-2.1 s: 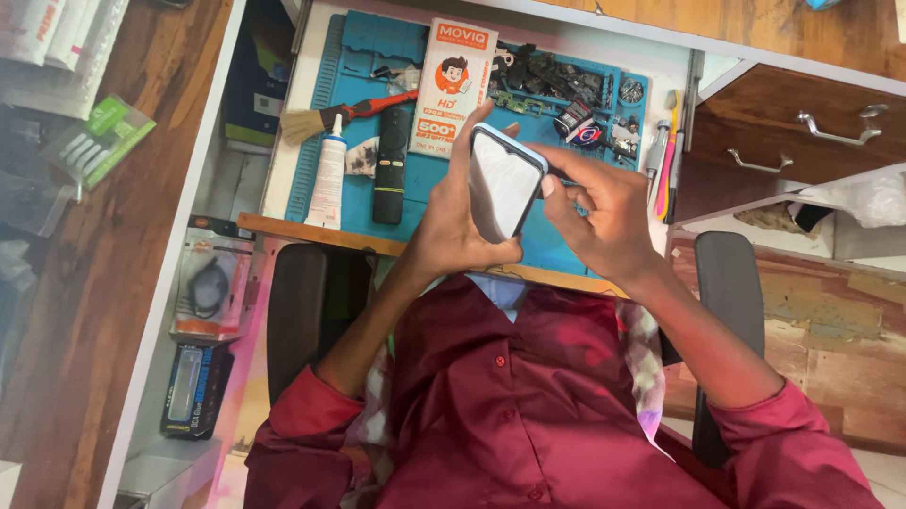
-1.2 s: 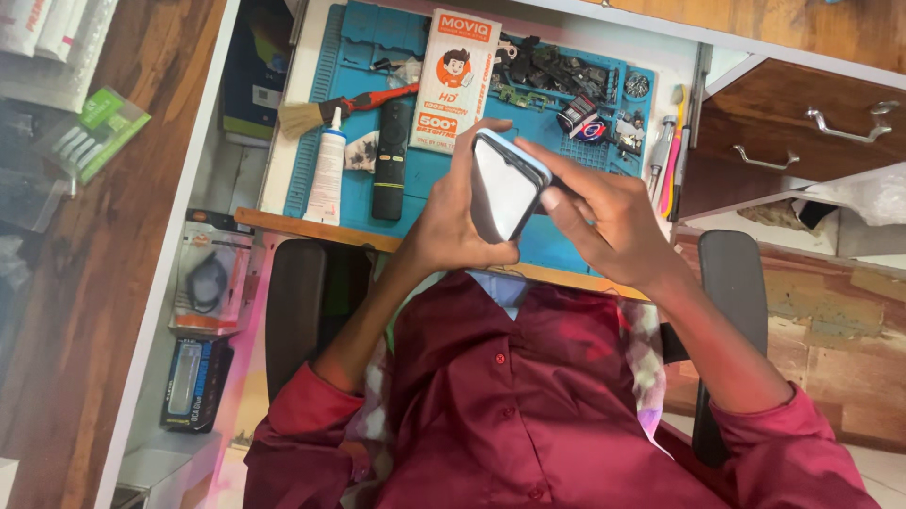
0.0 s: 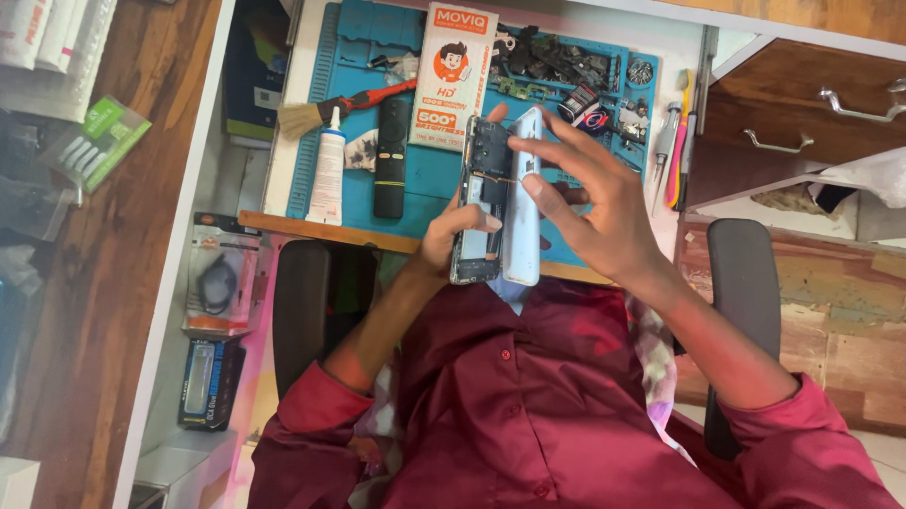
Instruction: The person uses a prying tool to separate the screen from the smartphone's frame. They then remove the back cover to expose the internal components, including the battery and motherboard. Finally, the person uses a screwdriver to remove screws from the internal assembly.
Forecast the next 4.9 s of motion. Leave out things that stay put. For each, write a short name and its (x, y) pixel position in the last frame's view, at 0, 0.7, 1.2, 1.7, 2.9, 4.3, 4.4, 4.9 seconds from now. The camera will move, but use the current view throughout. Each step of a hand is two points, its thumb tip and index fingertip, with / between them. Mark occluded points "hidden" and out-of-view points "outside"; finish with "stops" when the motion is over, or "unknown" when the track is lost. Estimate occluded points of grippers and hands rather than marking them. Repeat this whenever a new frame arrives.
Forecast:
smartphone body: (481, 201) (469, 198) (484, 204) (497, 210) (508, 232) (512, 241) (510, 241) (500, 248)
light blue phone back cover: (524, 197) (486, 192) (484, 192) (435, 223) (468, 247) (513, 262) stops
left hand: (485, 227)/(499, 119) (454, 174)/(463, 104) (389, 157)/(449, 105) (449, 153)/(473, 134) (479, 170)/(512, 171) (500, 183)/(524, 185) stops
right hand: (525, 184)/(517, 137) (495, 216)/(494, 195) (506, 228)/(512, 174) (480, 256)/(459, 222) (510, 209)/(521, 186) (533, 228)/(530, 163) (530, 225)/(531, 165) (540, 226)/(530, 170)

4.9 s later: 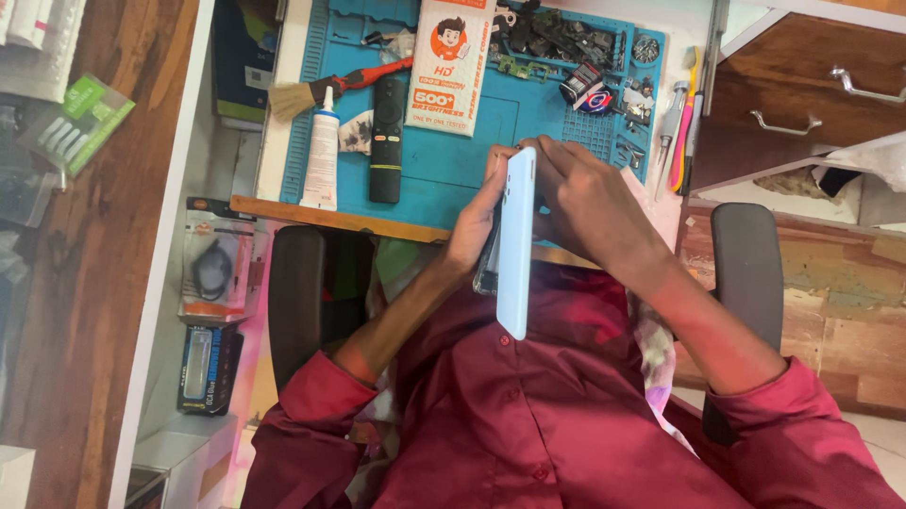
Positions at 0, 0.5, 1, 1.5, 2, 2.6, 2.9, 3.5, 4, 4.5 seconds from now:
smartphone body: (498, 233) (498, 237) (503, 214) (500, 212) (505, 222) (497, 212) (484, 200) (416, 157) (420, 165) (438, 171)
light blue phone back cover: (517, 243) (534, 250) (442, 214) (446, 217) (456, 218) (439, 212) (428, 208) (343, 186) (350, 185) (383, 196)
small black camera lens bracket: hidden hidden hidden hidden hidden hidden hidden (514, 179) (512, 182) (390, 214)
left hand: (497, 159)/(522, 167) (506, 163)/(528, 173) (460, 155)/(495, 148) (460, 154)/(497, 147) (467, 156)/(502, 151) (442, 165)/(479, 157) (433, 155)/(464, 146) (340, 104)/(400, 71) (349, 108)/(381, 114) (378, 131)/(425, 111)
right hand: (539, 210)/(529, 151) (550, 194)/(535, 149) (522, 197)/(517, 143) (509, 199)/(507, 169) (513, 194)/(513, 179) (547, 138)/(561, 107) (515, 176)/(520, 133) (549, 147)/(547, 145) (533, 186)/(518, 164) (397, 240)/(406, 211)

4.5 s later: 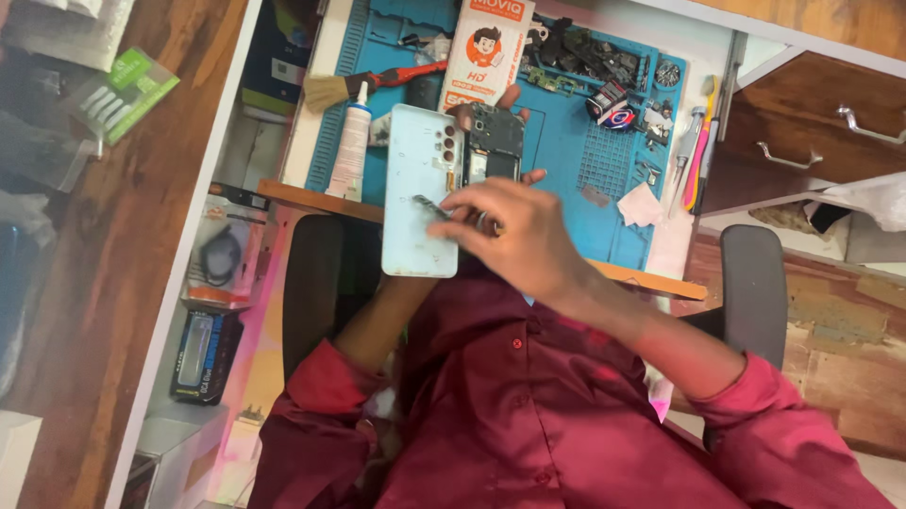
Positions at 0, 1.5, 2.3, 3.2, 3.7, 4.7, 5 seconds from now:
smartphone body: (491, 167) (580, 172) (597, 173) (597, 173) (597, 173) (596, 167) (590, 170)
light blue phone back cover: (422, 191) (422, 196) (438, 215) (546, 143) (521, 174) stops
small black camera lens bracket: (430, 208) (464, 183) (478, 218) (560, 169) (519, 205) (534, 199) (534, 199)
white and orange MOVIQ box: (486, 59) (486, 59) (486, 59) (486, 59) (486, 59) (494, 45) (475, 38)
black remote control: (425, 138) (425, 138) (425, 138) (425, 138) (425, 138) (411, 119) (399, 115)
small SIM card tray: (524, 193) (524, 193) hidden (488, 158) hidden hidden hidden
left hand: (425, 128)/(470, 113) (410, 117)/(441, 127) (444, 140)/(477, 162) (491, 156)/(481, 141) (524, 183)/(510, 170) (506, 82)/(504, 35) (498, 75)/(490, 28)
right hand: (436, 233)/(447, 206) (582, 198)/(602, 167) (480, 268)/(474, 271) (570, 192)/(564, 193) (533, 218)/(541, 229) (560, 212)/(595, 144) (559, 215)/(606, 145)

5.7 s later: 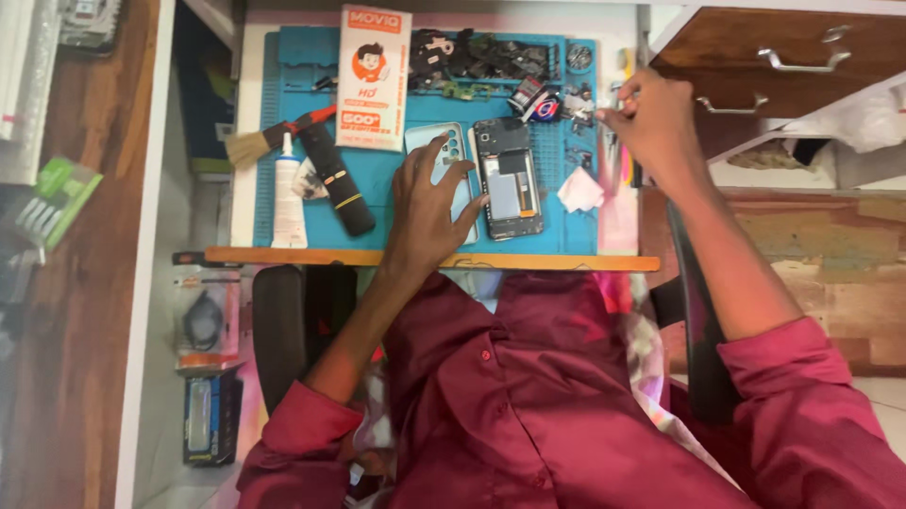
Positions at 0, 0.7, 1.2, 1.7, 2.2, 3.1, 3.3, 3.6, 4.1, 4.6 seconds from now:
silver precision screwdriver: (620, 116) (601, 100) (644, 53) (619, 29) (545, 224) (557, 98) (557, 106) (546, 115) (539, 118) hidden
key with black, red and blue keychain: (535, 100) (537, 103) (556, 26) outside stops
left hand: (483, 202)/(469, 166) (511, 175)/(480, 117) (507, 185)/(470, 125) (508, 188)/(477, 118) (485, 264)/(475, 255) (509, 184)/(496, 131) (507, 185)/(492, 137) stops
right hand: (598, 113)/(623, 97) (561, 128)/(591, 118) (591, 53)/(605, 51) (583, 26)/(590, 16) (532, 227)/(530, 191) (533, 117)/(558, 57) (538, 121)/(559, 61) (530, 130)/(545, 73) (538, 133)/(530, 87) (555, 140)/(518, 102)

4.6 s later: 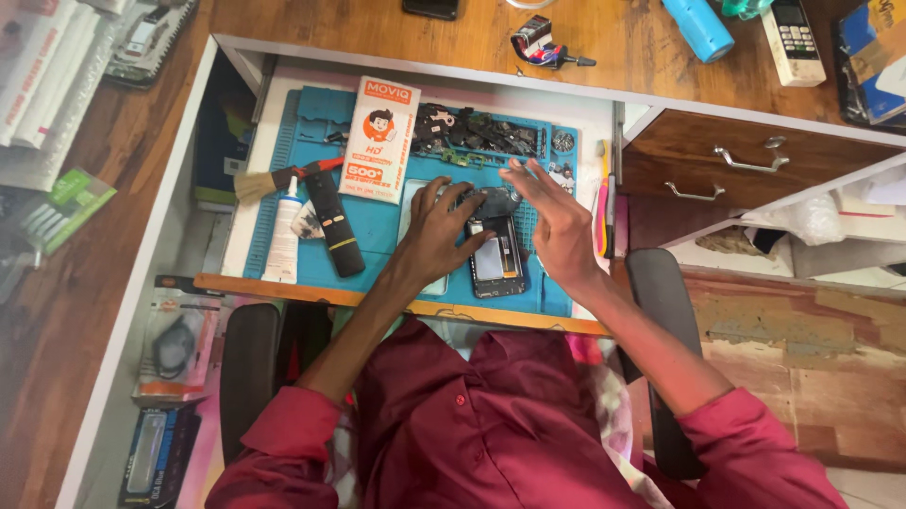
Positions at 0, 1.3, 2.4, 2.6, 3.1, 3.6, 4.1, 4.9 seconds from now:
left hand: (490, 239)/(483, 196) (491, 238)/(483, 197) (518, 208)/(521, 187) (527, 211)/(506, 203) (491, 237)/(483, 201) stops
right hand: (538, 202)/(508, 166) (539, 197)/(515, 171) (522, 206)/(513, 170) (523, 202)/(527, 161) (528, 199)/(526, 158) (551, 201)/(520, 161) (532, 201)/(515, 161) (524, 193)/(532, 140)

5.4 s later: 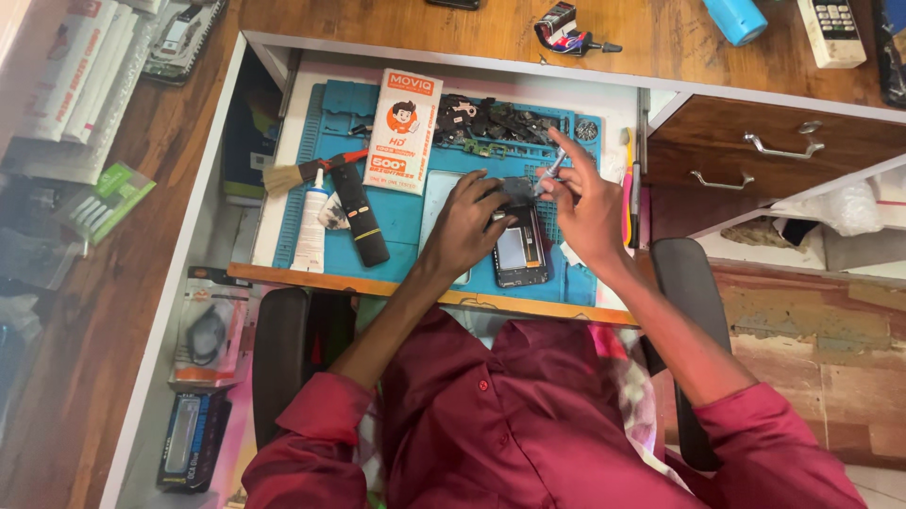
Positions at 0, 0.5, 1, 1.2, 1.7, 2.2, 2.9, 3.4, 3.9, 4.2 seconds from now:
silver precision screwdriver: (552, 167) (544, 169) (558, 148) (549, 152) (552, 150) (543, 161) (542, 158) (539, 162) stops
left hand: (511, 223)/(507, 198) (513, 210)/(509, 195) (447, 237)/(436, 220) (447, 249)/(434, 231) (480, 239)/(475, 221) (514, 268)/(524, 240) stops
right hand: (550, 179)/(554, 128) (542, 176)/(561, 125) (553, 151)/(572, 105) (546, 156)/(561, 109) (546, 155)/(558, 111) (524, 154)/(532, 122) (532, 158)/(533, 125) (539, 156)/(536, 124) (548, 155)/(540, 118) (548, 161)/(532, 119)

